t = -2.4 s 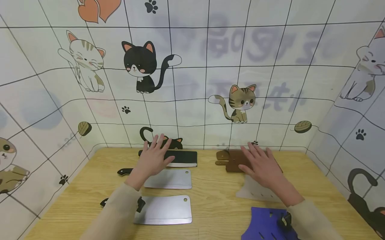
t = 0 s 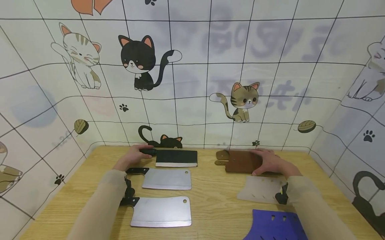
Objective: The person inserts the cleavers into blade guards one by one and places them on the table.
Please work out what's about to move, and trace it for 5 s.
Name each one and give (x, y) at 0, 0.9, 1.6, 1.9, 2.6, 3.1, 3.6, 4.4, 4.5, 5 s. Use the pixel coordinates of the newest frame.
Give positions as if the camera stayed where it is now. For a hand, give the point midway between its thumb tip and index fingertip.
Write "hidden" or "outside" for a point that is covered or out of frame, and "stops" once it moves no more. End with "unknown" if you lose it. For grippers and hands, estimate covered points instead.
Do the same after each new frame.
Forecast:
black-bladed cleaver: (171, 158) (172, 159) (171, 160) (173, 157) (180, 158) (183, 157) (188, 158) (193, 156) (194, 155) (193, 151)
brown leather blade guard: (248, 161) (249, 162) (247, 161) (245, 161) (236, 161) (232, 160) (229, 161) (223, 159) (222, 158) (217, 156)
left hand: (155, 152) (156, 155) (154, 154) (156, 152) (163, 152) (166, 151) (171, 151) (180, 150) (181, 150) (188, 149)
right hand: (254, 163) (254, 164) (252, 163) (251, 163) (242, 161) (237, 160) (235, 160) (229, 158) (228, 158) (223, 156)

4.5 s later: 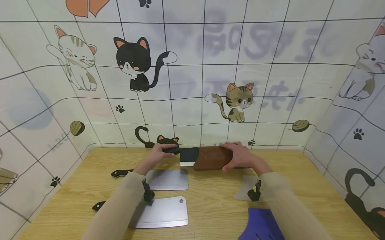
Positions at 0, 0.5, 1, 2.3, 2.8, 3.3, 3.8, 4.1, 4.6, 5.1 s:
brown leather blade guard: (218, 158) (213, 155) (213, 156) (213, 161) stops
steel cleaver with black handle: (162, 179) (162, 179) (162, 179) (162, 179) (162, 179) (162, 179) (162, 179) (162, 179) (156, 182) (154, 182)
left hand: (178, 150) (185, 149) (190, 150) (179, 149) (153, 156) (134, 166) (133, 171) (132, 171) (131, 176) (133, 175)
right hand: (224, 157) (219, 156) (218, 156) (220, 158) (242, 163) (260, 186) (263, 190) stops

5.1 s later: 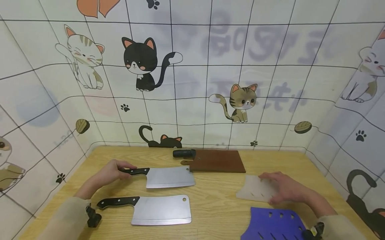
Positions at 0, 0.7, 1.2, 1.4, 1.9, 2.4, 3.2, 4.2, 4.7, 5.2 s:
steel cleaver with black handle: (165, 177) (163, 179) (162, 178) (163, 175) (179, 163) (190, 159) (190, 159) (191, 157) (191, 163) (191, 170)
translucent white blade guard: (259, 189) (256, 184) (254, 183) (253, 183) (247, 177) (242, 174) (242, 174) (238, 167) (237, 164) (238, 171)
left hand: (137, 173) (136, 172) (134, 171) (134, 170) (149, 160) (160, 157) (161, 157) (163, 159) (162, 163) (162, 165)
right hand: (265, 190) (260, 186) (256, 184) (255, 184) (247, 178) (243, 177) (244, 177) (240, 170) (241, 167) (242, 173)

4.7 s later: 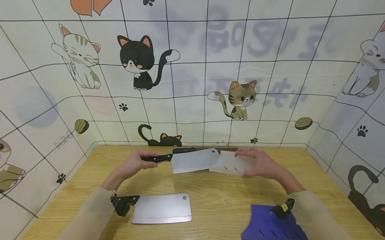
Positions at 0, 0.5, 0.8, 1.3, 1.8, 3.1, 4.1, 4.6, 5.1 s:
steel cleaver with black handle: (190, 161) (191, 168) (189, 174) (190, 173) (203, 169) (211, 172) (215, 185) (215, 185) (218, 185)
translucent white blade guard: (233, 163) (235, 170) (233, 176) (230, 175) (225, 171) (221, 172) (224, 187) stops
left hand: (161, 162) (162, 164) (163, 166) (164, 166) (176, 163) (180, 170) (178, 179) (176, 179) (152, 183)
right hand: (241, 165) (242, 170) (240, 175) (237, 176) (233, 171) (228, 173) (230, 187) (229, 186) (249, 188)

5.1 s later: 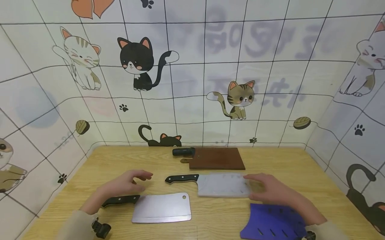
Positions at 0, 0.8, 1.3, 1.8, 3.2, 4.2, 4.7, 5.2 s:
steel cleaver with black handle: (156, 207) (156, 207) (156, 207) (158, 209) (181, 182) (184, 178) (183, 180) (185, 176)
blue plastic blade guard: (274, 222) (274, 222) (274, 222) (278, 224) (243, 191) (238, 193) (237, 194) (236, 186)
left hand: (152, 182) (126, 203) (127, 202) (128, 205) (147, 181) (150, 180) (150, 182) (153, 181)
right hand: (248, 187) (274, 217) (272, 221) (276, 220) (248, 194) (243, 195) (242, 196) (241, 188)

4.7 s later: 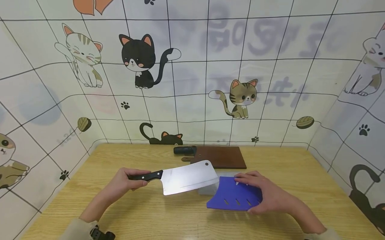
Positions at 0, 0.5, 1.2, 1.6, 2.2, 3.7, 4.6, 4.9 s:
steel cleaver with black handle: (184, 178) (186, 175) (186, 182) (186, 189) (185, 195) (197, 185) (202, 180) (201, 180)
blue plastic blade guard: (238, 194) (237, 186) (238, 186) (240, 190) (233, 199) (234, 187) (227, 180) (227, 180)
left hand: (151, 179) (154, 179) (154, 178) (157, 181) (158, 185) (170, 177) (178, 175) (177, 175)
right hand: (243, 196) (242, 188) (242, 187) (244, 191) (238, 199) (239, 186) (233, 180) (232, 180)

